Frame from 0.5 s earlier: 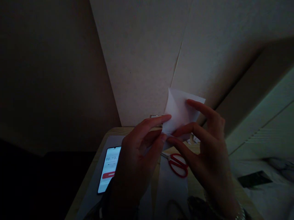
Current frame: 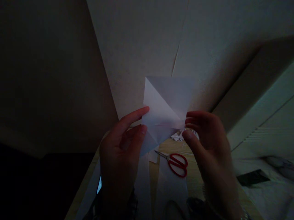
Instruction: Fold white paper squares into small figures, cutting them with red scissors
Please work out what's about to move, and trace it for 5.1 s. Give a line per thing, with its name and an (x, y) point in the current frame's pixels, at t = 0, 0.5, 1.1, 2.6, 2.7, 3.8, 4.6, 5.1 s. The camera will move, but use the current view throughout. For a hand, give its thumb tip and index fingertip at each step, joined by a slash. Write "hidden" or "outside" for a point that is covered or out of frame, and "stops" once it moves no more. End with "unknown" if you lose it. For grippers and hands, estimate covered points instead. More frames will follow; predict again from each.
left hand: (149, 123)/(148, 111) (152, 125)/(152, 112) (151, 124)/(151, 114) (155, 131)/(155, 132) (156, 131)/(155, 132) (152, 129)/(152, 131) (152, 125)/(151, 123) (146, 124)/(145, 119)
right hand: (176, 128)/(186, 116) (171, 128)/(173, 132) (173, 127)/(175, 133) (175, 123)/(174, 132) (178, 123)/(177, 136) (176, 125)/(173, 133) (161, 127)/(161, 140) (155, 131)/(157, 145)

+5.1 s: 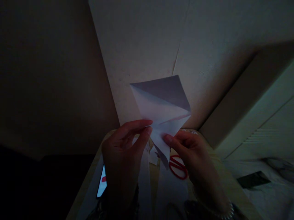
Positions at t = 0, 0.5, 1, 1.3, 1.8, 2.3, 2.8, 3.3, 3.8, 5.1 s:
creased white paper square: (164, 116) (148, 109) (143, 108) (142, 108) (147, 110) (166, 125) (166, 141) (166, 135) (166, 150) (166, 140)
left hand: (149, 127)/(149, 123) (142, 122)/(139, 119) (139, 120)/(135, 118) (139, 121)/(135, 118) (143, 123)/(141, 119) (154, 133)/(156, 129) (156, 132)/(157, 133) (155, 132)/(157, 135) (160, 142)/(165, 144) (154, 139)/(158, 140)
right hand: (158, 135)/(160, 148) (154, 137)/(155, 155) (150, 143)/(154, 157) (151, 144)/(157, 160) (155, 150)/(162, 162) (184, 125)/(181, 132) (186, 131)/(179, 132) (178, 134)/(179, 141) (166, 134)/(168, 137) (172, 139)/(174, 145)

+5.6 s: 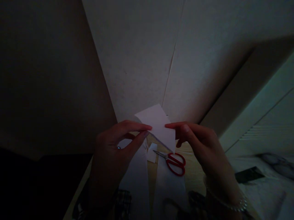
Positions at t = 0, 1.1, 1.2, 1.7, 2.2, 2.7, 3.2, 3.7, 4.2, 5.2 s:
creased white paper square: (159, 125) (159, 124) (159, 124) (160, 123) (161, 121) (163, 120) (163, 128) (153, 130) (152, 128) (148, 126)
left hand: (145, 130)/(152, 132) (148, 132)/(149, 126) (148, 132)/(150, 126) (147, 132)/(150, 128) (149, 132)/(152, 125) (153, 143)/(161, 119) (146, 136)/(157, 131) (153, 130)/(149, 128) (143, 123)/(136, 128) (136, 118)/(132, 120)
right hand: (175, 124)/(165, 128) (173, 128)/(173, 125) (173, 128)/(173, 123) (175, 128)/(177, 121) (174, 129)/(177, 121) (173, 128)/(177, 120) (171, 128)/(170, 126) (171, 126)/(176, 135) (169, 129)/(170, 132) (169, 150)/(152, 145)

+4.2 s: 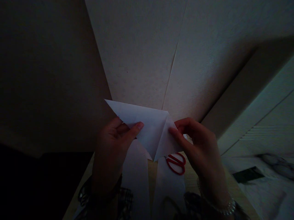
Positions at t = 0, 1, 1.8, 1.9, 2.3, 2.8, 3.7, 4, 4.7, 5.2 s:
creased white paper square: (153, 127) (149, 125) (149, 123) (149, 122) (148, 121) (149, 121) (149, 121) (148, 121) (154, 121) (155, 124)
left hand: (144, 122)/(137, 127) (138, 117)/(133, 118) (142, 119)/(138, 121) (144, 119)/(141, 119) (145, 121)/(141, 130) (141, 118)/(139, 121) (144, 123)/(143, 124) (143, 123)/(142, 124) (153, 126)/(153, 122) (159, 133)/(155, 128)
right hand: (170, 128)/(171, 131) (170, 148)/(153, 144) (171, 145)/(161, 147) (169, 139)/(166, 143) (172, 129)/(176, 138) (178, 143)/(174, 149) (178, 138)/(170, 133) (174, 130)/(176, 136) (179, 124)/(181, 124) (179, 123)/(187, 114)

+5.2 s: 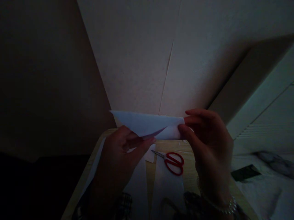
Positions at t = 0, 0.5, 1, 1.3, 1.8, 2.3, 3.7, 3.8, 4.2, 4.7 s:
creased white paper square: (154, 126) (163, 148) (179, 131) (188, 115) (176, 130) (170, 119) (174, 128) (172, 129) (165, 131) (165, 131)
left hand: (158, 135)/(154, 130) (143, 143)/(159, 128) (152, 144)/(176, 146) (183, 145)/(190, 128) (180, 143)/(174, 118) (163, 129)/(165, 123) (168, 137)/(167, 140) (166, 135)/(166, 140) (154, 129)/(155, 137) (153, 128)/(156, 139)
right hand: (179, 125)/(187, 114) (194, 117)/(180, 138) (186, 122)/(187, 138) (186, 122)/(182, 134) (190, 127)/(173, 128) (171, 130)/(171, 129) (179, 127)/(185, 127) (178, 128)/(185, 126) (175, 129)/(176, 144) (173, 128)/(177, 145)

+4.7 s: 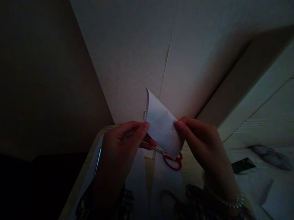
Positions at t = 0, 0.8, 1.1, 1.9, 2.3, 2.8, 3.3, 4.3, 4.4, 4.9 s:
creased white paper square: (163, 125) (162, 126) (162, 127) (164, 130) (165, 131) (167, 133) (172, 149) (168, 156) (165, 149) (153, 130)
left hand: (150, 122)/(153, 133) (153, 124)/(153, 133) (155, 127)/(154, 134) (151, 127)/(153, 137) (154, 131)/(155, 140) (157, 136)/(157, 144) (158, 140)/(158, 152) (157, 148)/(152, 163) (155, 144)/(152, 157) (142, 132)/(144, 138)
right hand: (171, 122)/(175, 140) (170, 122)/(176, 139) (172, 123)/(177, 140) (171, 125)/(173, 139) (165, 133)/(162, 131) (169, 131)/(173, 136) (167, 128)/(175, 137) (178, 117)/(175, 125) (174, 121)/(168, 123) (163, 136)/(169, 145)

